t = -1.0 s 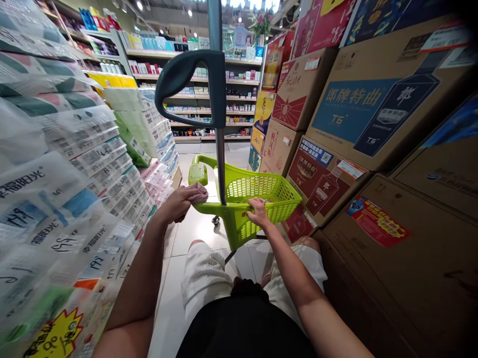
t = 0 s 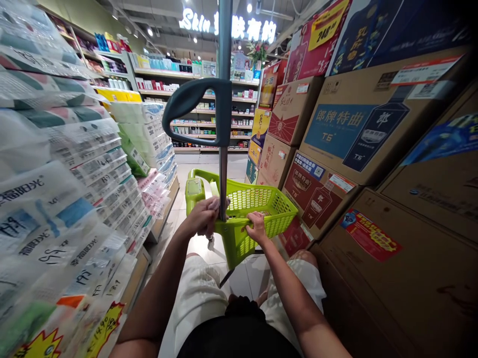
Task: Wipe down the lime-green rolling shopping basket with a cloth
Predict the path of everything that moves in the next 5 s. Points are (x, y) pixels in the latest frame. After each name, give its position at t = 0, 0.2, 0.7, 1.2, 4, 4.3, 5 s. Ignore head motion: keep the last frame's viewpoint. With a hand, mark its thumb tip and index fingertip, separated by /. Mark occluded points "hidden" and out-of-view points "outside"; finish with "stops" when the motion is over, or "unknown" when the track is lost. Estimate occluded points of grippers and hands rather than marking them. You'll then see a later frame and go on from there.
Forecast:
lime-green rolling shopping basket: (243, 208) (242, 209) (239, 207) (240, 211) hidden (231, 208) (235, 202)
pinkish-grey cloth: (211, 211) (214, 205) (221, 211) (211, 221) (204, 221) (197, 217) (205, 203)
left hand: (215, 215)/(226, 204) (215, 210)/(225, 198) (228, 230)/(232, 210) (209, 240)/(219, 236) (212, 229)/(213, 218) (209, 225)/(202, 212) (210, 216)/(220, 207)

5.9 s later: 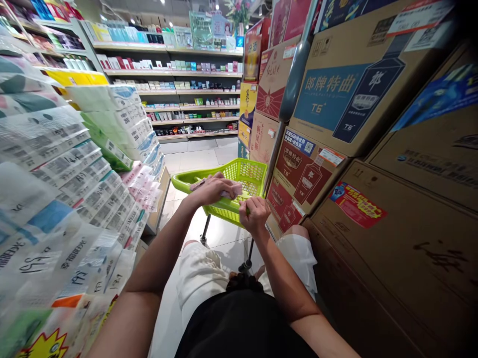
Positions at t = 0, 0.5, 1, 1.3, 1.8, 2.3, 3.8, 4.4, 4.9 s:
pinkish-grey cloth: (224, 186) (209, 182) (201, 180) (200, 186) (189, 185) (185, 189) (180, 188) (195, 190) (187, 191)
left hand: (226, 195)/(234, 201) (203, 195)/(219, 189) (203, 183)/(209, 178) (201, 205)/(215, 188) (194, 199)/(199, 185) (192, 203)/(195, 189) (180, 202)/(189, 189) (200, 204)/(205, 190) (213, 190)/(218, 191)
right hand: (243, 202)/(243, 212) (251, 199)/(250, 209) (251, 199)/(250, 208) (254, 200)/(252, 208) (257, 200)/(254, 208) (262, 200)/(258, 208) (225, 202)/(229, 190) (245, 186)/(242, 181) (248, 186)/(243, 183)

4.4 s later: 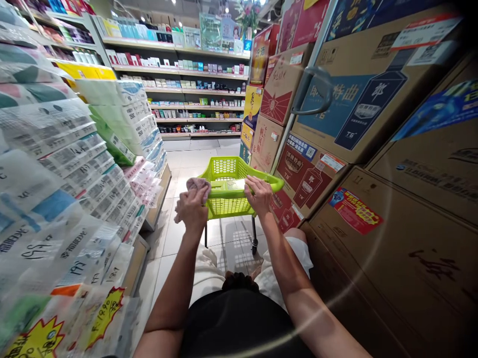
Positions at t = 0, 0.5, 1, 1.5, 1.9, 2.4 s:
pinkish-grey cloth: (198, 187) (190, 188) (210, 204) (201, 209) (187, 199) (206, 197)
left hand: (202, 201)/(208, 187) (215, 188)/(219, 189) (218, 213)/(218, 205) (216, 212)/(192, 203) (195, 210)/(193, 191) (207, 200)/(214, 200)
right hand: (247, 185)/(244, 181) (249, 186)/(245, 183) (251, 189)/(246, 186) (251, 189)/(246, 186) (250, 189)/(246, 186) (263, 187)/(255, 186)

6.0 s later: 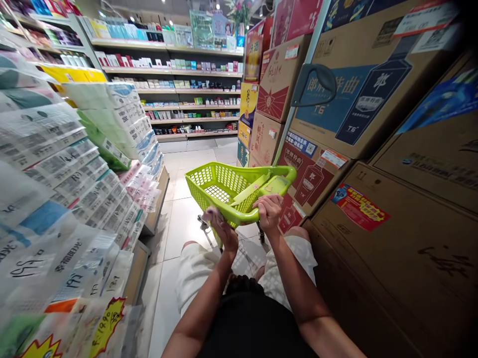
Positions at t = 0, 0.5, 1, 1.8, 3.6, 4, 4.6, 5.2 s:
pinkish-grey cloth: (212, 215) hidden hidden (211, 228) hidden hidden (218, 228) (216, 199)

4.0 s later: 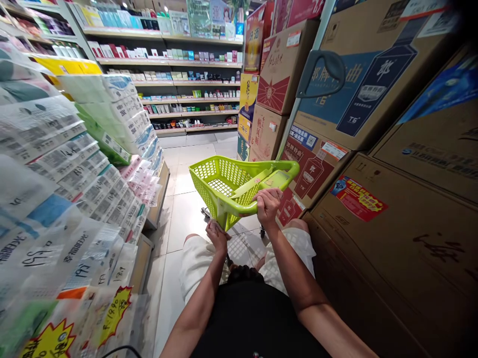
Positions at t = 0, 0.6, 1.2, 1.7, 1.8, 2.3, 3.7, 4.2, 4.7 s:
pinkish-grey cloth: hidden (219, 222) (217, 193) (233, 199) (233, 200) (222, 194) (248, 189) stops
right hand: (260, 197)/(254, 205) (255, 196)/(250, 202) (266, 195)/(259, 203) (259, 209)/(257, 210) (260, 207)/(259, 210) (267, 206)/(266, 208) (278, 202)/(274, 205) (278, 201)/(275, 204) (281, 202)/(278, 205)

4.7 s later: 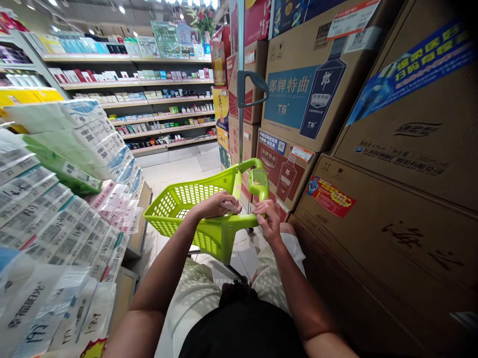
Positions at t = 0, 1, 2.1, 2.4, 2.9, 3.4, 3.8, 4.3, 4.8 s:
pinkish-grey cloth: (230, 206) (210, 233) (201, 219) (198, 215) (207, 209) (213, 213) (191, 222) (194, 229) (163, 238)
left hand: (228, 210)/(236, 207) (215, 233)/(210, 227) (210, 226)/(210, 220) (207, 222)/(208, 214) (208, 218)/(213, 206) (207, 220)/(214, 209) (197, 227)/(204, 217) (193, 240)/(194, 228) (178, 243)/(174, 232)
right hand: (258, 215)/(256, 219) (256, 216)/(253, 218) (261, 209)/(257, 211) (235, 219)/(229, 206) (237, 212)/(231, 206) (247, 206)/(242, 205) (232, 215)/(225, 211) (227, 222)/(221, 215) (226, 223)/(217, 216)

